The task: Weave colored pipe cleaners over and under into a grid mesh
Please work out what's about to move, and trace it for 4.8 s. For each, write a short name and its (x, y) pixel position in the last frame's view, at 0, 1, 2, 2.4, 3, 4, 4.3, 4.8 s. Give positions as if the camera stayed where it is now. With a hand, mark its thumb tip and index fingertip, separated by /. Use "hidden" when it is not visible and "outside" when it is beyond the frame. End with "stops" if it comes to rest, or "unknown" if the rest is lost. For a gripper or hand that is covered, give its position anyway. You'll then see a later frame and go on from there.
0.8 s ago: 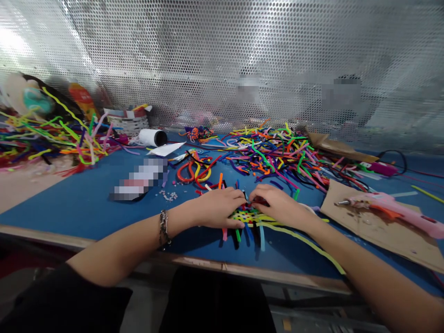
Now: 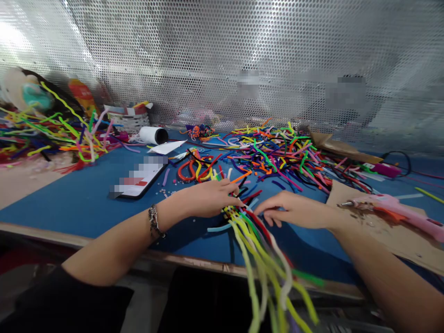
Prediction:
left hand: (223, 203)/(242, 206) (226, 210)/(242, 214) (224, 210)/(245, 216) (219, 209)/(244, 215) (221, 211)/(248, 214) (225, 214)/(246, 215) (223, 216)/(245, 215) (227, 218)/(249, 213)
right hand: (265, 212)/(253, 221) (251, 219)/(246, 215) (251, 215)/(246, 213) (254, 214)/(247, 214) (257, 219)/(249, 212) (250, 206)/(252, 212) (245, 198)/(247, 204) (249, 193)/(249, 203)

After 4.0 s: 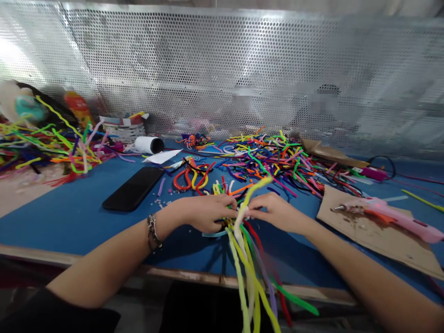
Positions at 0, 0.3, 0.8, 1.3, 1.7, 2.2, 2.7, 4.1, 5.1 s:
left hand: (220, 223)/(242, 223) (219, 225)/(241, 223) (223, 226)/(245, 220) (227, 228)/(249, 218) (223, 226)/(250, 203) (227, 226)/(246, 210) (234, 224)/(251, 215) (237, 227)/(247, 216) (236, 225)/(239, 215)
right hand: (245, 213)/(247, 220) (240, 205)/(243, 211) (244, 201)/(245, 210) (257, 192)/(249, 203) (244, 159)/(239, 182) (254, 207)/(252, 210) (252, 214)/(250, 217) (249, 210)/(249, 213) (243, 227)/(238, 222)

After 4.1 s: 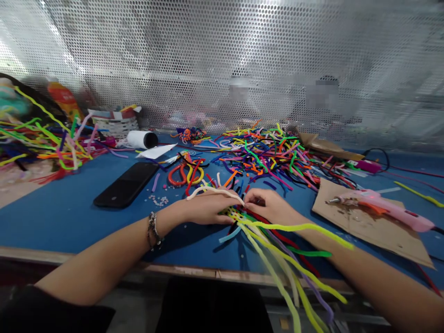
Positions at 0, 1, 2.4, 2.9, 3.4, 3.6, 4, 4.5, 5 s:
woven pipe cleaner mesh: (237, 216) (230, 211) (228, 210) (226, 210) (225, 209) stops
left hand: (233, 222)/(243, 210) (232, 220)/(235, 210) (228, 219)/(236, 212) (225, 219)/(236, 212) (225, 220)/(229, 212) (225, 219)/(234, 209) (225, 220)/(241, 201) (227, 219)/(242, 201) (228, 214)/(241, 202)
right hand: (245, 204)/(246, 207) (239, 222)/(235, 217) (239, 208)/(236, 214) (239, 202)/(237, 210) (232, 192)/(242, 200) (232, 191)/(241, 200) (242, 192)/(247, 194) (238, 223)/(229, 225) (235, 232)/(230, 232)

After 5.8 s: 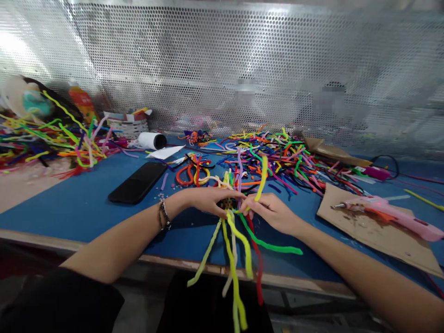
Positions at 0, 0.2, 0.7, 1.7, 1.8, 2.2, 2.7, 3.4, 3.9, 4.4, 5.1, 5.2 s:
left hand: (227, 218)/(245, 200) (235, 216)/(243, 209) (238, 218)/(241, 213) (241, 200)/(240, 205) (240, 198)/(241, 202) (241, 196)/(238, 204) (242, 196)/(243, 204) (242, 197)/(242, 204) (241, 196)/(242, 203) (241, 196)/(242, 204) (235, 204)/(238, 212) (237, 201)/(239, 211)
right hand: (245, 200)/(243, 215) (246, 196)/(245, 205) (239, 188)/(242, 191) (240, 214)/(233, 213) (240, 214)/(231, 212) (238, 220)/(231, 216) (244, 220)/(235, 226) (242, 232)/(240, 239) (240, 224)/(235, 229) (253, 229)/(247, 241) (247, 207)/(243, 215) (248, 208)/(243, 217)

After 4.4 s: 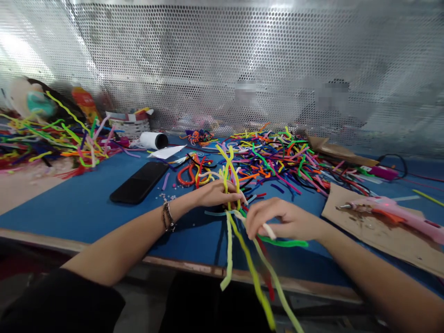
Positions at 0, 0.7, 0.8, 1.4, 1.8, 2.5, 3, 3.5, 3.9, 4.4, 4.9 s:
left hand: (244, 197)/(245, 205) (238, 206)/(241, 213) (240, 202)/(242, 212) (236, 221)/(238, 219) (234, 223)/(243, 218) (234, 221)/(243, 217) (236, 218)/(243, 219) (235, 218)/(240, 215) (235, 221)/(234, 216) (240, 218)/(236, 217) (244, 208)/(232, 215)
right hand: (257, 231)/(251, 243) (251, 209)/(246, 217) (251, 210)/(247, 219) (249, 196)/(243, 204) (251, 194)/(245, 201) (250, 195)/(244, 196) (254, 196)/(249, 196) (250, 202)/(246, 197) (245, 205)/(240, 196) (244, 209)/(253, 215) (243, 207)/(257, 220)

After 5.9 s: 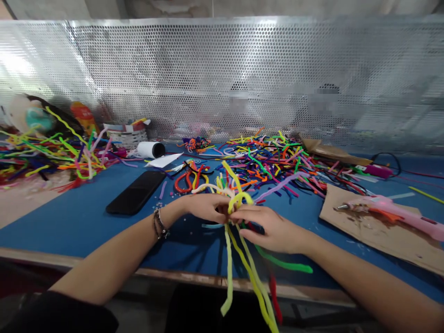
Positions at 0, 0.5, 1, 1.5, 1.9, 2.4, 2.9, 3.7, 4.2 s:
left hand: (231, 223)/(235, 222) (227, 217)/(236, 219) (235, 225)/(234, 222) (236, 224)/(233, 219) (232, 220)/(237, 221) (237, 218)/(236, 221) (238, 214)/(242, 219) (231, 228)/(236, 221) (232, 228)/(241, 218)
right hand: (240, 232)/(226, 223) (240, 219)/(232, 223) (237, 221)/(233, 225) (238, 217)/(237, 223) (240, 227)/(237, 230) (244, 215)/(237, 222) (244, 252)/(248, 247) (264, 250)/(267, 256) (268, 231)/(270, 239)

